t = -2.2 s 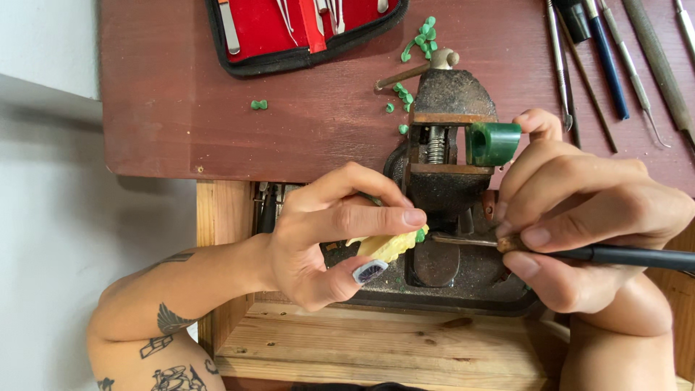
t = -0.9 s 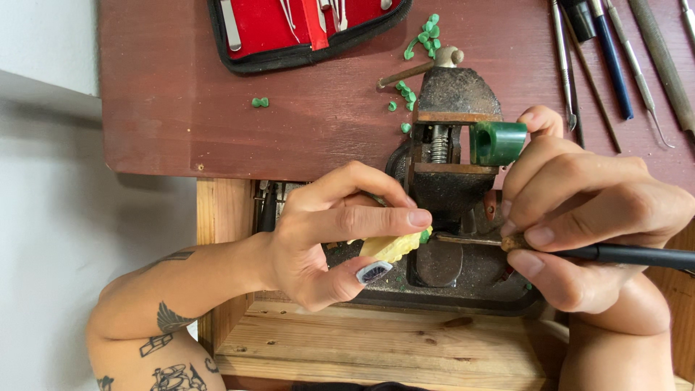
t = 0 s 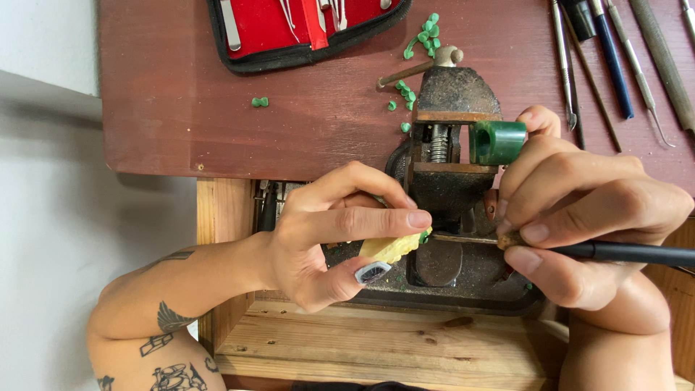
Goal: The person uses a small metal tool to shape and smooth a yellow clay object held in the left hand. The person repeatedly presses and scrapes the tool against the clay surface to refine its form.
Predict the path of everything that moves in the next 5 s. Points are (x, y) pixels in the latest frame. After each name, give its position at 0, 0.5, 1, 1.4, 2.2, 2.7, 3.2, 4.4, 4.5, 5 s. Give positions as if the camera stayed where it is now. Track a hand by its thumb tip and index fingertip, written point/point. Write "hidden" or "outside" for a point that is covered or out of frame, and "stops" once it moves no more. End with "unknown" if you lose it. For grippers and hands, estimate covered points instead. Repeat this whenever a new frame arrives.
yellow dental model with green wax tooth: (393, 245) (392, 246) (392, 246) (392, 245) (407, 244) stops
black-handled metal sculpting tool: (576, 249) (579, 248) (578, 247) (578, 246) (592, 234) (591, 244) (575, 249) stops
left hand: (360, 262)/(417, 223) (361, 260)/(414, 223) (359, 261)/(415, 225) (359, 261)/(416, 222) (401, 299)/(395, 249) (407, 284)/(407, 229) (406, 281)/(409, 233) stops
right hand: (510, 257)/(543, 243) (516, 252)/(546, 240) (512, 247)/(543, 239) (512, 247)/(541, 242) (545, 245)/(570, 222) (535, 256)/(563, 242) (519, 259)/(541, 245) (517, 259)/(543, 245) (519, 258)/(542, 247) (521, 258)/(547, 244)

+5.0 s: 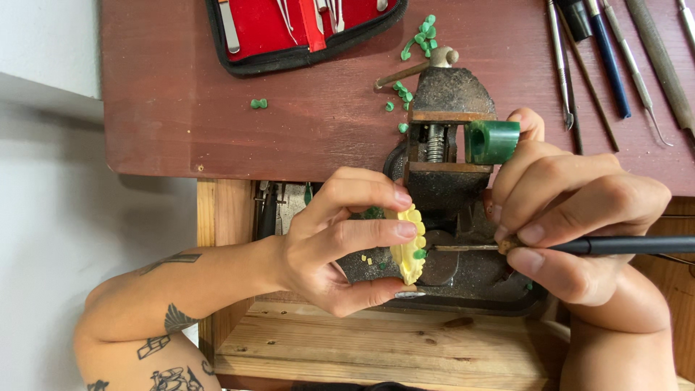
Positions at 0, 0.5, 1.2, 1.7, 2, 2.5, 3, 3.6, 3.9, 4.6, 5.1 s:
yellow dental model with green wax tooth: (407, 245) (407, 246) (407, 245) (408, 245) (408, 245) (408, 245) (407, 246) (408, 245) (408, 245) (392, 254) (372, 250)
black-handled metal sculpting tool: (572, 245) (569, 248) (569, 247) (573, 246) (570, 248) (568, 248) (570, 247) (572, 244) (576, 244) (596, 230) (595, 227)
left hand: (404, 280)/(407, 234) (407, 280)/(407, 233) (406, 280)/(409, 232) (406, 278)/(409, 233) (406, 280)/(409, 232) (407, 281)/(407, 233) (408, 280)/(409, 233) (407, 280)/(408, 233) (406, 280)/(410, 233) (372, 293)/(396, 245) (314, 252)/(391, 222)
right hand: (516, 256)/(541, 242) (514, 258)/(539, 245) (515, 256)/(540, 245) (516, 254)/(544, 245) (513, 257)/(540, 244) (513, 259)/(538, 245) (515, 257)/(541, 243) (514, 254)/(540, 244) (518, 253)/(543, 241) (551, 246)/(573, 226) (548, 244)/(569, 221)

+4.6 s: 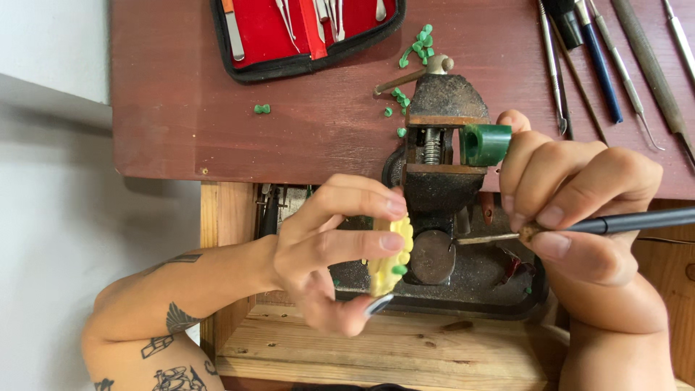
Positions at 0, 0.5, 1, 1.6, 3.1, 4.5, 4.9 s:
yellow dental model with green wax tooth: (391, 252) (371, 246) (384, 231) (393, 236) (385, 238) (395, 252) (384, 239)
black-handled metal sculpting tool: (584, 227) (583, 224) (604, 199) (626, 146) (632, 144) stops
left hand: (371, 290)/(394, 242) (316, 248)/(389, 220) (330, 213)/(391, 190) (346, 231)/(387, 196) (369, 251)/(387, 175) (381, 248)/(378, 198) (372, 246)/(356, 209)
right hand: (542, 243)/(562, 223) (539, 241)/(559, 219) (573, 215)/(586, 192) (602, 152)/(624, 130) (592, 151)/(624, 129) stops

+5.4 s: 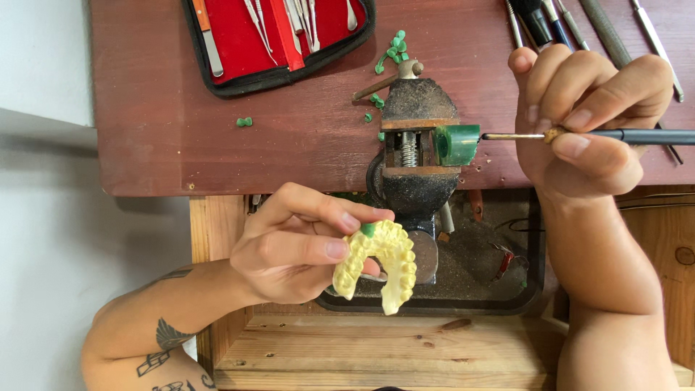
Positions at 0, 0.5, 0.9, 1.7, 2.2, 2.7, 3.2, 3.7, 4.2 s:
yellow dental model with green wax tooth: (380, 252) (389, 251) stops
black-handled metal sculpting tool: (599, 136) (544, 255) (518, 244) (511, 247) stops
left hand: (348, 261)/(344, 254) (362, 264)/(356, 265) (356, 260)/(356, 254) (368, 258)/(356, 253) (366, 256)/(354, 252) (369, 255)/(354, 250) (365, 252)/(356, 247) (369, 253)/(354, 245) (365, 251)/(353, 242)
right hand: (563, 145)/(589, 122) (490, 260)/(517, 250) (466, 245)/(493, 236) (462, 246)/(489, 241) (462, 246)/(488, 244) (460, 253)/(491, 248) (460, 251)/(489, 246) (465, 246)/(494, 241) (461, 249)/(486, 243)

